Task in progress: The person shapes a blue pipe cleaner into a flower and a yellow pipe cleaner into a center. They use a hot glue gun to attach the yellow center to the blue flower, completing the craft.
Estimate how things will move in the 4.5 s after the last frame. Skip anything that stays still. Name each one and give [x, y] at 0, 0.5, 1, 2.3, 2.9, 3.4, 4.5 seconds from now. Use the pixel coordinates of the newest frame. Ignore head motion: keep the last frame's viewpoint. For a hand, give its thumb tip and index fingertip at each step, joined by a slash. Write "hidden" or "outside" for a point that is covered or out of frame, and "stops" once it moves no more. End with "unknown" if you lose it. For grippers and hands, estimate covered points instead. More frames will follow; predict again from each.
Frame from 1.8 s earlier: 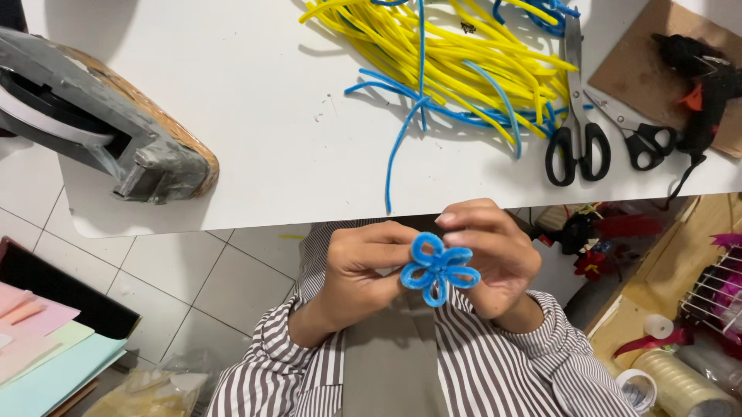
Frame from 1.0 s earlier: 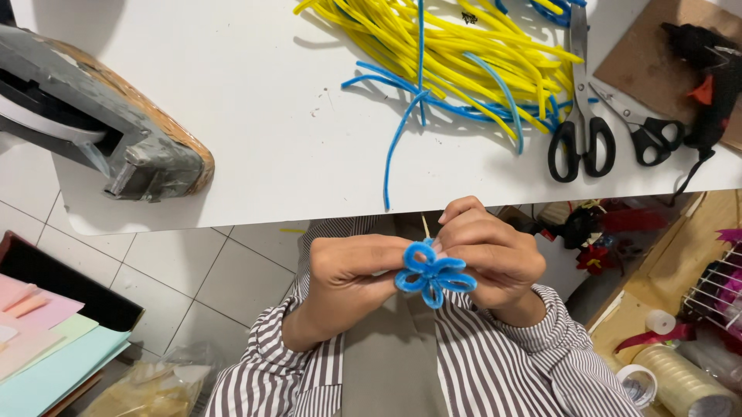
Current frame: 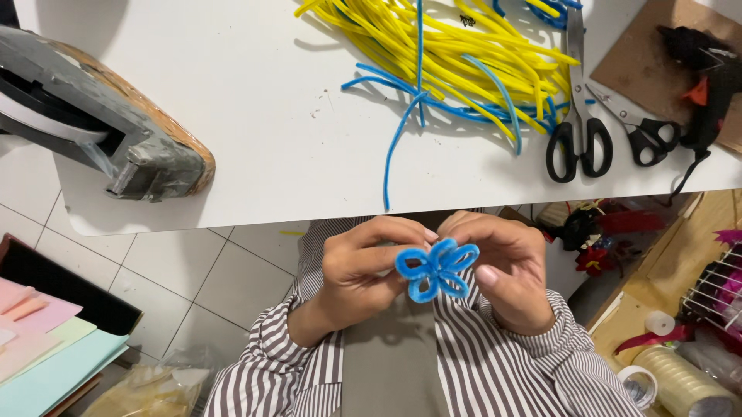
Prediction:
blue pipe cleaner flower on a wooden stick: [436, 270] [438, 277] [441, 270] [427, 254] [446, 281] [427, 252] [456, 234]
left hand: [431, 264]/[433, 257] [431, 280]/[434, 276] [429, 274]/[440, 273] [430, 260]/[436, 239] [445, 282]/[450, 290] [419, 255]/[436, 238] [229, 235]/[225, 239]
right hand: [474, 273]/[450, 254] [452, 272]/[460, 284] [448, 263]/[460, 278] [452, 248]/[450, 243] [452, 255]/[465, 280] [446, 248]/[426, 215] [452, 251]/[443, 232]

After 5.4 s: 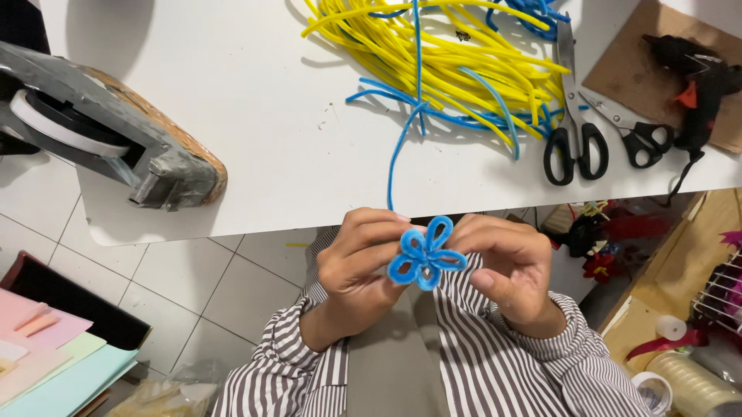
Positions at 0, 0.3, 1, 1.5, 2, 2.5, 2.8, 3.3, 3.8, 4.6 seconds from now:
blue pipe cleaner flower on a wooden stick: [427, 255] [428, 263] [441, 244] [437, 244] [437, 248] [441, 247] [438, 247] [428, 237] [438, 234] [433, 232]
left hand: [427, 263]/[422, 251] [423, 269]/[427, 259] [431, 289]/[441, 258] [439, 253]/[442, 263] [436, 272]/[440, 265] [433, 255]/[444, 261] [436, 258]/[441, 260] [428, 241]/[433, 249] [434, 252]/[443, 243] [430, 243]/[439, 248]
right hand: [473, 274]/[451, 263] [455, 266]/[452, 285] [461, 245]/[462, 230] [448, 247]/[451, 251] [450, 247]/[456, 252] [454, 250]/[460, 257] [450, 247]/[458, 253] [451, 259]/[455, 254] [467, 231]/[464, 246] [454, 233]/[458, 255]

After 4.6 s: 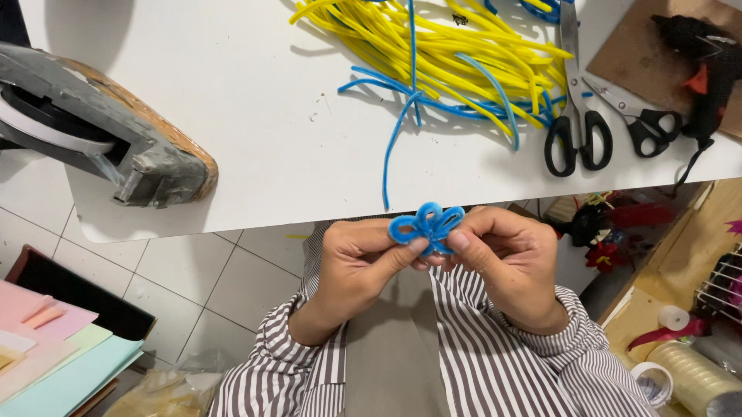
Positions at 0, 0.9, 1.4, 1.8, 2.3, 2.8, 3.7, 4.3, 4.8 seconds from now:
blue pipe cleaner flower on a wooden stick: [428, 229] [427, 242] [414, 210] [427, 223] [433, 219] [430, 215] [432, 219] [431, 216] [424, 221]
left hand: [425, 242]/[433, 246] [430, 248]/[431, 256] [396, 234]/[420, 228] [410, 221]/[419, 228] [424, 229]/[423, 228] [418, 223]/[419, 219] [421, 226]/[420, 223] stops
right hand: [450, 231]/[454, 253] [439, 224]/[444, 253] [478, 217]/[465, 197] [442, 229]/[448, 251] [438, 227]/[433, 239] [434, 222]/[434, 226] [430, 221]/[437, 233] [460, 209]/[444, 231] [442, 212]/[437, 244]

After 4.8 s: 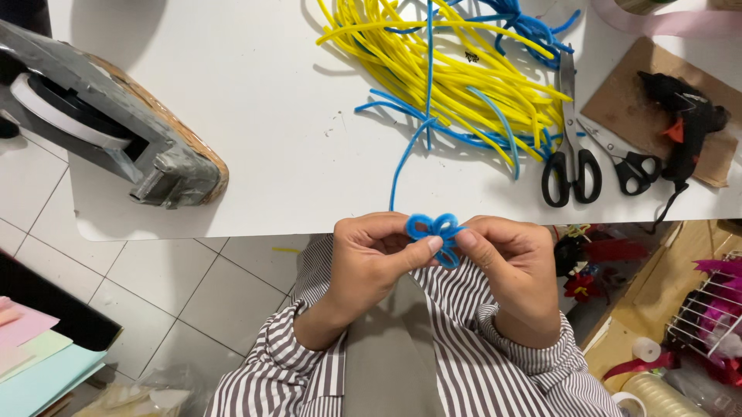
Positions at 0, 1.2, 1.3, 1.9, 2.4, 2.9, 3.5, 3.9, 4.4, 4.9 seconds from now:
blue pipe cleaner flower on a wooden stick: [437, 237] [445, 211] [439, 212] [300, 253] [234, 108] [278, 94] [318, 48] stops
long yellow pipe cleaner: [434, 23] [434, 23] [434, 23] [434, 23] [434, 23] [434, 23] [444, 28] outside [524, 188] [487, 211]
left hand: [440, 244]/[437, 236] [244, 186]/[264, 200] [243, 189]/[264, 223] [337, 259]/[350, 245] [238, 105]/[252, 103] [284, 110]/[287, 100] [317, 150]/[311, 155] [294, 156]/[297, 146] [430, 210]/[394, 138] [406, 221]/[419, 194]
right hand: [458, 230]/[451, 259] [441, 217]/[439, 220] [438, 219]/[435, 222] [425, 209]/[426, 182] [495, 125]/[491, 114] [395, 27]/[381, 18] [386, 42]/[390, 38] outside [563, 184]/[562, 184] [545, 216]/[544, 211]

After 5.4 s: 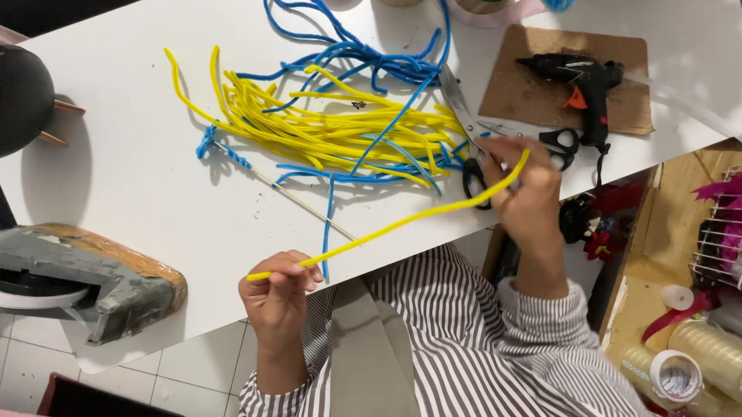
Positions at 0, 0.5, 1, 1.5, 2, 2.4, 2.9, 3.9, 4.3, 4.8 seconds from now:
long yellow pipe cleaner: [400, 224] [308, 148] [349, 141] stops
short yellow pipe cleaner: [457, 149] [465, 113] [479, 175] [406, 220] [398, 264] [387, 274] [377, 280] [398, 270] [406, 264] [398, 271]
left hand: [274, 275]/[304, 272] [207, 260]/[224, 241] [348, 194]/[243, 151] [407, 226]/[398, 214] [399, 267]/[393, 246] [406, 285]/[403, 275] [391, 296]/[398, 295] [405, 295]/[404, 292] [400, 282]/[405, 287] [398, 298]/[405, 305]
right hand: [487, 155]/[482, 139] [474, 85]/[470, 85] [496, 147]/[491, 142] [430, 217]/[431, 214] [427, 256]/[440, 244] [420, 276]/[428, 263] [397, 295]/[402, 281] [412, 291]/[421, 287] [406, 285]/[412, 286] [409, 287]/[394, 269]

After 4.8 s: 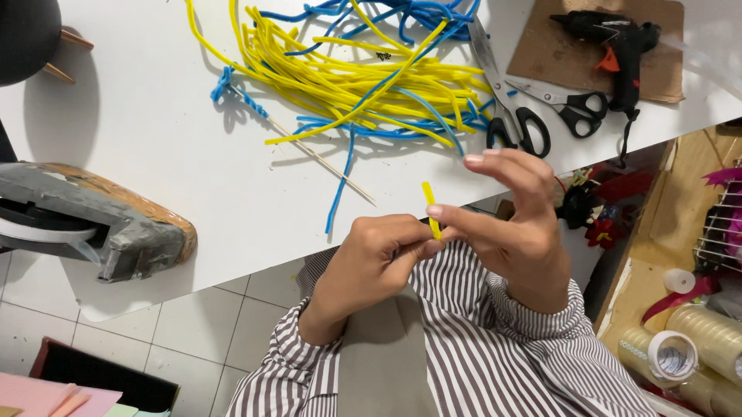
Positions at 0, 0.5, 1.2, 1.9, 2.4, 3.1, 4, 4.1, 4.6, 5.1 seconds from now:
short yellow pipe cleaner: [432, 215] [435, 221] [425, 218] [418, 223] [434, 214] [430, 227] [432, 224] [430, 224] [420, 205] [400, 205]
left hand: [431, 243]/[437, 251] [431, 227]/[429, 235] [424, 220]/[421, 236] [420, 229]/[418, 240] [429, 226]/[432, 231] [428, 233]/[427, 243] [442, 241]/[433, 218] [425, 234]/[415, 208] [415, 213]/[415, 211] [390, 204]/[392, 208]
right hand: [450, 226]/[434, 207] [440, 217]/[449, 218] [430, 212]/[435, 215] [423, 215]/[424, 221] [430, 228]/[436, 225] [439, 218]/[439, 218] [437, 220]/[438, 220] [435, 217]/[436, 221] [423, 208]/[425, 207] [408, 210]/[404, 200]

